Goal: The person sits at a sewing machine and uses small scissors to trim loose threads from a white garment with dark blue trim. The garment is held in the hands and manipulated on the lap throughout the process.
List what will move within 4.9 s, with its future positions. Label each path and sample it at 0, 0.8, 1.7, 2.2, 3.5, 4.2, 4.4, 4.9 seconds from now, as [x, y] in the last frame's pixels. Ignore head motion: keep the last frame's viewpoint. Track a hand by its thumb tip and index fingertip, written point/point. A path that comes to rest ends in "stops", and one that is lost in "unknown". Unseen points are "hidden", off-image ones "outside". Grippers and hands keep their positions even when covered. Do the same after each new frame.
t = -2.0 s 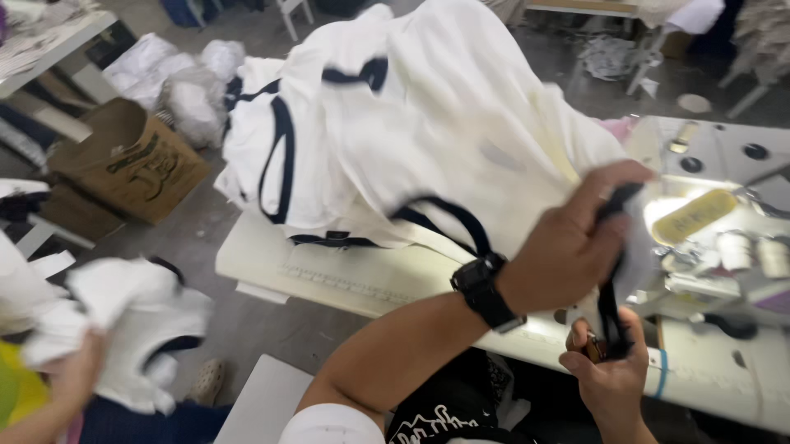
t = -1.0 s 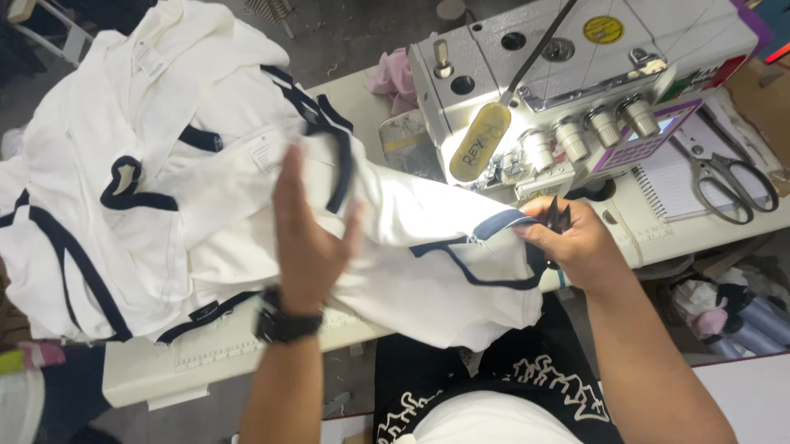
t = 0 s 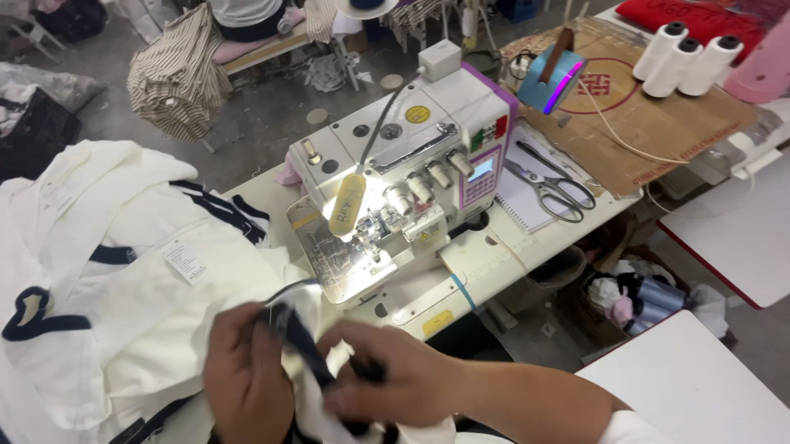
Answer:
white garment with navy trim: [315, 364] [370, 405] [366, 380] [363, 385] [370, 376] [370, 375] [369, 371] [369, 368]
small black thread snips: [367, 368] [454, 343] [463, 305] [542, 263] [469, 347] [469, 328] [467, 324] [459, 332]
left hand: [262, 323]/[266, 310] [424, 377]/[426, 357] [428, 355]/[424, 347] [439, 355]/[430, 345] [463, 385]/[442, 352] [432, 372]/[422, 358] [432, 373]/[423, 355] [438, 387]/[422, 353]
right hand: [329, 404]/[320, 367] [424, 350]/[422, 353] [439, 315]/[441, 325] [522, 268]/[517, 270] [450, 359]/[444, 353] [448, 329]/[456, 344] [443, 333]/[441, 333] [435, 341]/[446, 354]

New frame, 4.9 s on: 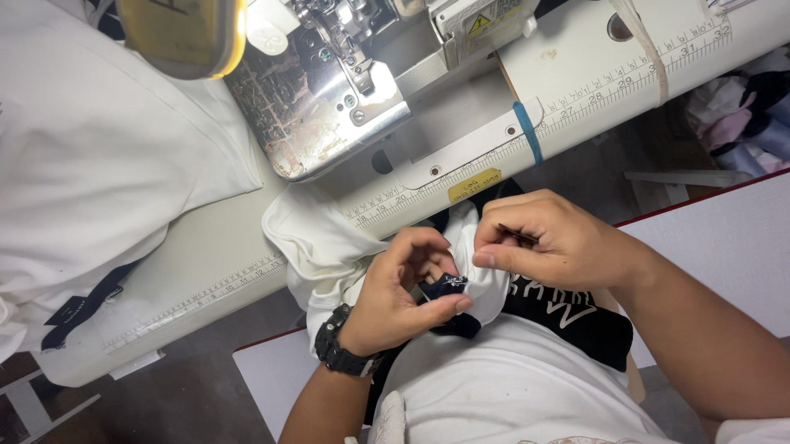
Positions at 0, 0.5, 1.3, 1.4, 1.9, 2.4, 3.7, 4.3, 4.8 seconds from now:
white garment with navy trim: [360, 265] [368, 267] [363, 269] [363, 269] [362, 271] [361, 279] [371, 279] [350, 285] [328, 287]
small black thread snips: [518, 237] [524, 234] [501, 277] [501, 278] [501, 272] [521, 285] [587, 244] [536, 252] [527, 220]
left hand: [465, 302]/[446, 245] [443, 298]/[460, 281] [437, 306]/[472, 266] [435, 309]/[468, 266] [441, 309]/[468, 260] [455, 315]/[480, 260] [541, 271]/[545, 268] [497, 275]/[501, 268] [446, 261]/[446, 247]
right hand: [473, 250]/[487, 268] [472, 243]/[487, 253] [477, 289]/[490, 298] [474, 292]/[485, 299] [481, 289]/[482, 291] [485, 300]/[488, 303] [551, 236]/[545, 260] [492, 244]/[492, 257] [512, 234]/[499, 200]

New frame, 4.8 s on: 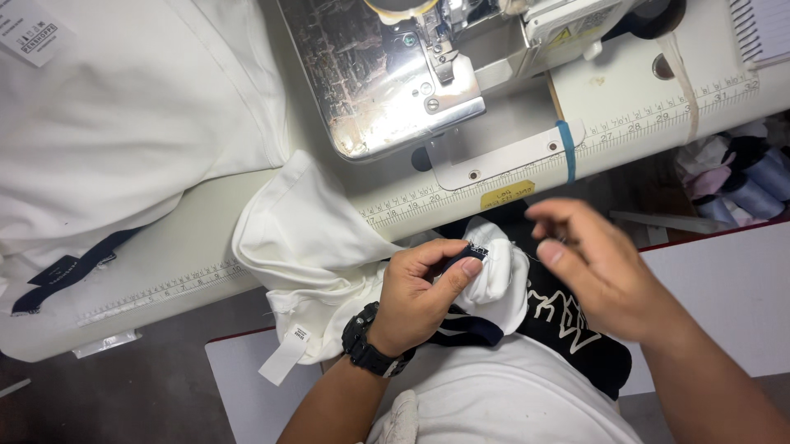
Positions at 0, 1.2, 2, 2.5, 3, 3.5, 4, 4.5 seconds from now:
small black thread snips: [558, 234] [512, 272] [534, 230] [520, 260] [523, 256] [528, 259] [524, 284] [523, 284]
left hand: [476, 265]/[475, 252] [475, 273]/[487, 264] [476, 269]/[483, 266] [463, 259]/[467, 251] [460, 259]/[467, 252] [460, 268]/[467, 260] [469, 289]/[480, 284] [469, 287]/[478, 283]
right hand: [546, 246]/[529, 213] [488, 282]/[479, 261] [529, 235]/[520, 234] [504, 276]/[498, 241] [506, 262]/[498, 237] [512, 268]/[503, 243] [508, 295]/[510, 257] [505, 292]/[511, 260]

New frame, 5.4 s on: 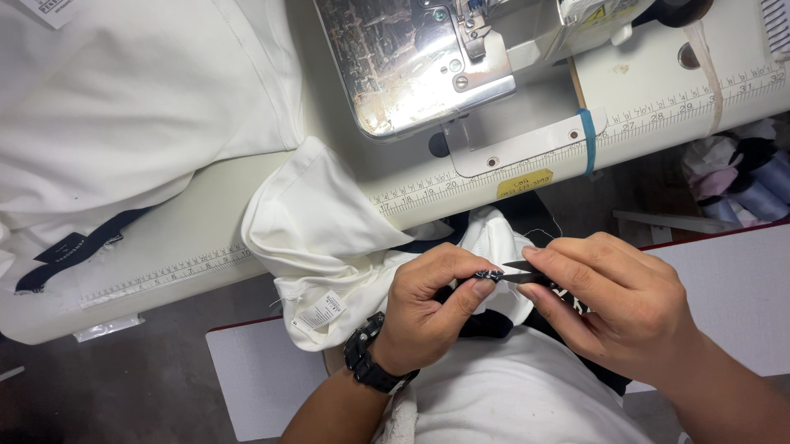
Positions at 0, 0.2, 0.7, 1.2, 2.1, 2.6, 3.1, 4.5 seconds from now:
small black thread snips: [541, 276] [540, 277] [531, 280] [525, 280] [529, 285] [528, 289] [526, 290] [549, 271]
left hand: [489, 279]/[498, 274] [488, 282]/[499, 278] [490, 287]/[500, 284] [489, 288]/[496, 281] [491, 292]/[499, 287] [490, 295]/[497, 297] [491, 294]/[496, 298] [482, 275]/[490, 278]
right hand: [525, 282]/[531, 255] [526, 282]/[529, 255] [522, 288]/[523, 257] [520, 288]/[521, 263] [528, 291]/[526, 267] [527, 297]/[525, 270] [525, 298]/[522, 270] [507, 268]/[518, 278]

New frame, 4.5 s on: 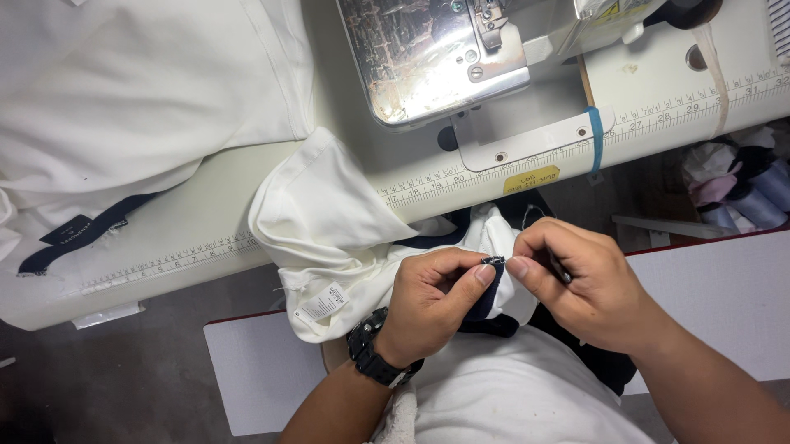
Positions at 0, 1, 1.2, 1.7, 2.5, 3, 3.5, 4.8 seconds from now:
small black thread snips: [555, 265] [570, 261] [571, 256] [590, 242] [583, 272] [578, 286] [641, 266] [547, 261]
left hand: [489, 268]/[496, 272] [500, 262]/[505, 269] [501, 264]/[506, 272] [496, 264]/[499, 274] [498, 266]/[496, 281] [497, 268]/[508, 287] [471, 263]/[477, 277] [495, 275]/[494, 271]
right hand: [514, 262]/[524, 272] [553, 248]/[555, 254] [560, 244]/[563, 252] [553, 246]/[558, 255] [545, 282]/[533, 294] [545, 291]/[535, 305] [603, 265]/[591, 263] [530, 283]/[531, 228]

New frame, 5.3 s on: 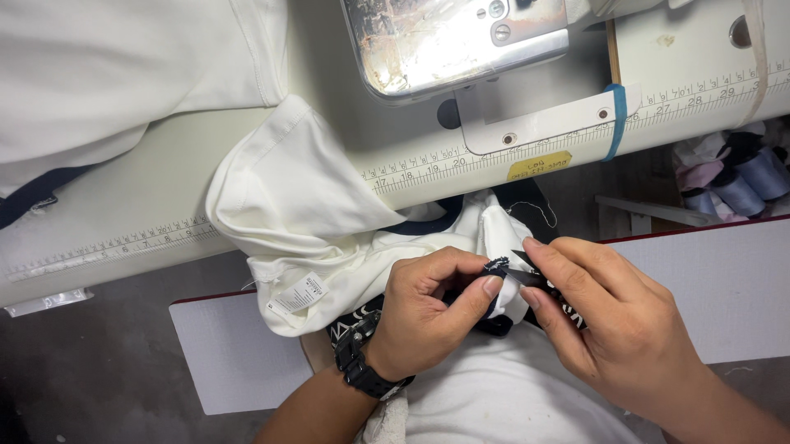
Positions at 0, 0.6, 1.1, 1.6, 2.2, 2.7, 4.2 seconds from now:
small black thread snips: [541, 275] [541, 274] [538, 276] [531, 276] [529, 268] [534, 270] [565, 298]
left hand: [495, 281]/[496, 276] [495, 282]/[494, 279] [495, 283]/[496, 281] [477, 270]/[481, 286] [479, 259]/[469, 280] [483, 262]/[484, 285] [502, 290]/[508, 281]
right hand: [531, 291]/[531, 246] [533, 291]/[533, 247] [532, 290]/[530, 249] [516, 286]/[520, 250] [513, 278]/[518, 246] [518, 278]/[522, 244] [523, 282]/[518, 277]

